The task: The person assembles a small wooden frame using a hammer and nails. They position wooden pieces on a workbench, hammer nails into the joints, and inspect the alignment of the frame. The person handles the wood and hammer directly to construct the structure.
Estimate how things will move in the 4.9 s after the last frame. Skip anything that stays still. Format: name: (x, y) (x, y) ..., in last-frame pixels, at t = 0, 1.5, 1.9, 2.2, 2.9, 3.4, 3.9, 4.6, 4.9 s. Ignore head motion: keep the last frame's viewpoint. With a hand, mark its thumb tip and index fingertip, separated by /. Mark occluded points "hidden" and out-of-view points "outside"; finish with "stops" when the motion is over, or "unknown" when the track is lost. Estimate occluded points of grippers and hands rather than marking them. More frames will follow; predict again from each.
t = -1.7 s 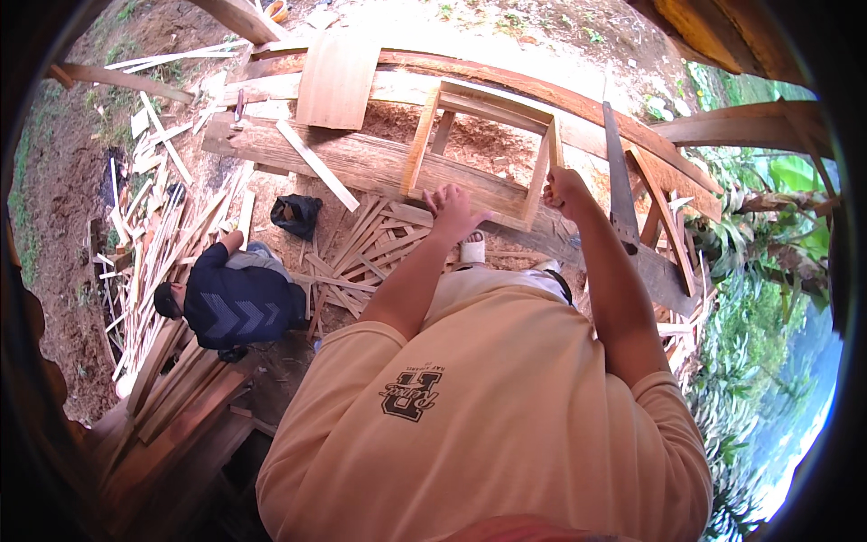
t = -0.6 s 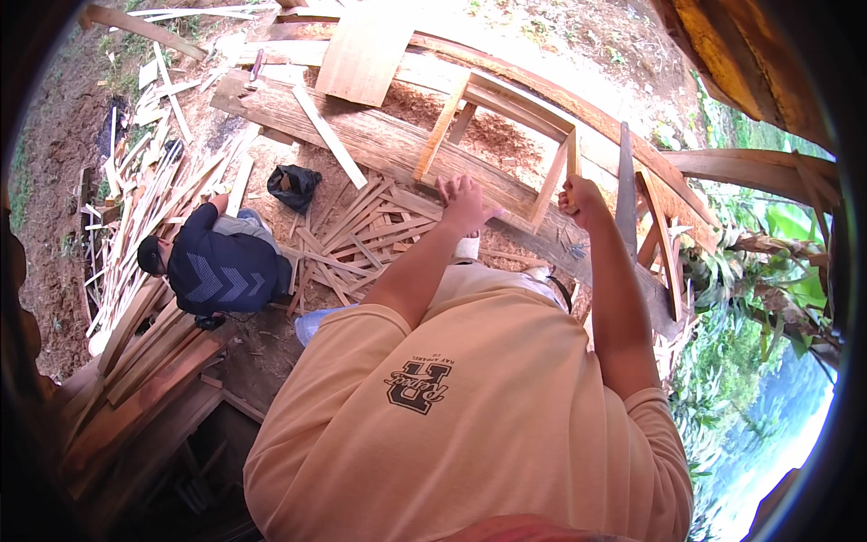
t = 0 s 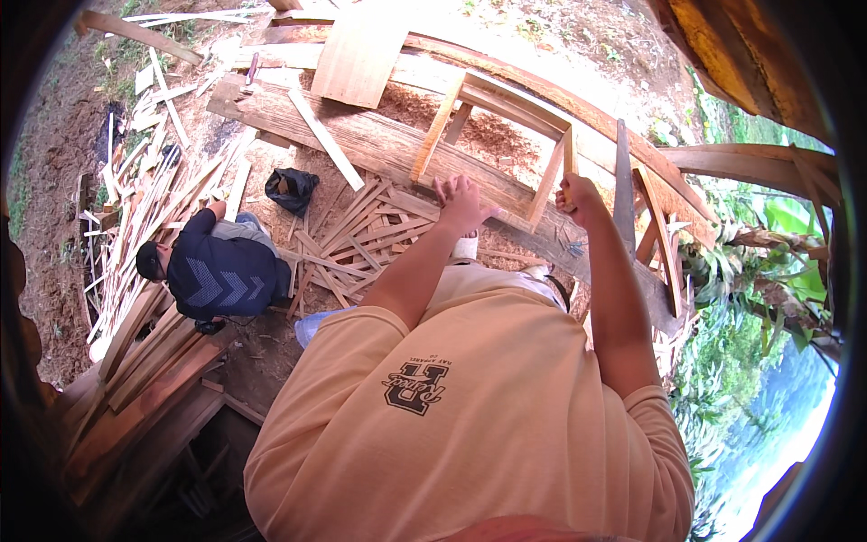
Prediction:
L-shaped wooden frame piece: (546, 114) (549, 116) (548, 115) (548, 115) (550, 116) (548, 115) (559, 138) (592, 179) (555, 188)
left hand: (499, 211)/(469, 186) (496, 211)/(470, 190) (495, 211)/(470, 192) (495, 211)/(470, 193) (496, 211)/(470, 194) (495, 211)/(469, 188) (495, 205)/(466, 176) (605, 77)/(597, 89) (613, 106)/(596, 110)
right hand: (563, 179)/(563, 186) (557, 182)/(557, 189) (557, 181)/(557, 190) (557, 184)/(558, 191) (558, 183)/(559, 190) (559, 179)/(559, 186) (576, 218)/(568, 222) (580, 264)/(559, 276) (609, 267)/(601, 275)

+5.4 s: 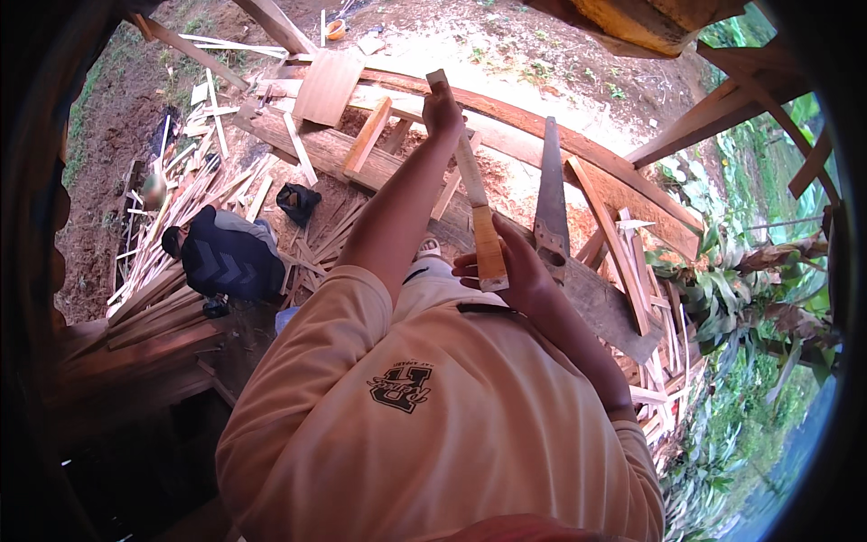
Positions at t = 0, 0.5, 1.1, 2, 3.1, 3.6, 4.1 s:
L-shaped wooden frame piece: (473, 183) (492, 139) (469, 122) stops
left hand: (439, 81)/(449, 99) (439, 187)/(415, 174) (448, 213)/(429, 193) (446, 215)/(428, 195) stops
right hand: (492, 227)/(469, 246) (502, 186)/(499, 191) (490, 151)/(492, 157) (486, 159)/(487, 167) (472, 157)/(475, 166) stops

